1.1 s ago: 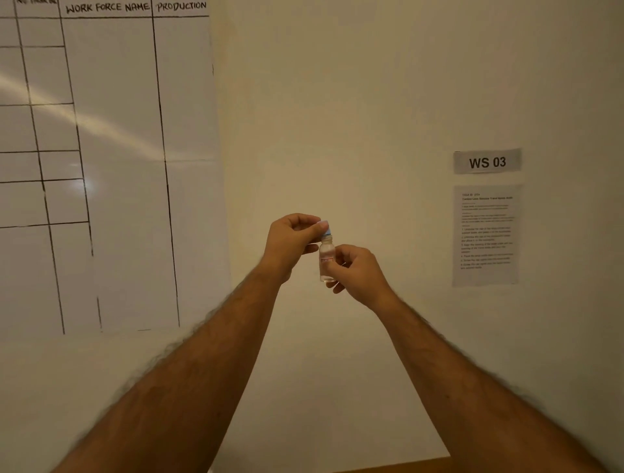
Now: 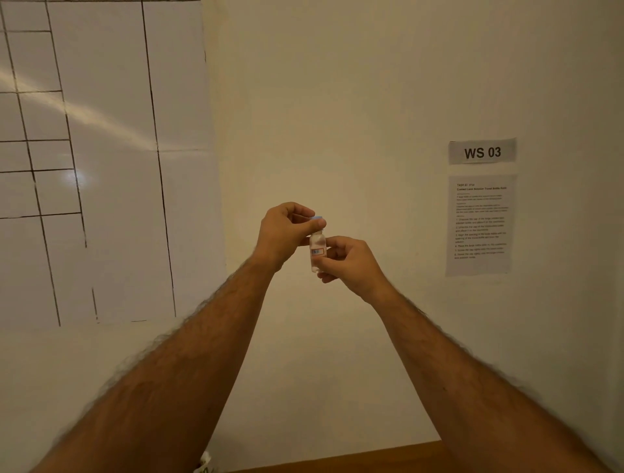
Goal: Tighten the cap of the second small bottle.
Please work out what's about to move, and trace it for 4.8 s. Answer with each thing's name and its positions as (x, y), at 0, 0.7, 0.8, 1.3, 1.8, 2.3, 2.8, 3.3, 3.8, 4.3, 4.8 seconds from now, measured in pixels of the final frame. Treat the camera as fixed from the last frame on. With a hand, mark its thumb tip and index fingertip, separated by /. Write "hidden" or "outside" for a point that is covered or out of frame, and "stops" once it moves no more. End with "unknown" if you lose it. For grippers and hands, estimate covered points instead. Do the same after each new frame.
small clear bottle with light blue cap: (318, 246) (320, 246) (318, 249) (321, 255) (322, 256) (322, 258) (318, 260) (319, 261) (314, 275) (299, 340) (284, 470)
left hand: (323, 221)/(312, 216) (314, 218)/(326, 215) (324, 213)/(326, 219) (307, 215)/(324, 214) (308, 222)/(324, 217) (316, 228)/(319, 217) (327, 235)/(317, 222) (325, 238)/(324, 237) (319, 252)/(321, 251) (304, 327)/(302, 319) (293, 454)/(287, 440)
right hand: (314, 257)/(315, 245) (318, 258)/(315, 246) (316, 260)/(314, 248) (316, 264)/(315, 252) (318, 265)/(317, 253) (319, 268)/(316, 255) (315, 271)/(313, 257) (317, 273)/(315, 262) (311, 285)/(308, 274) (294, 362)/(298, 341) outside/(298, 458)

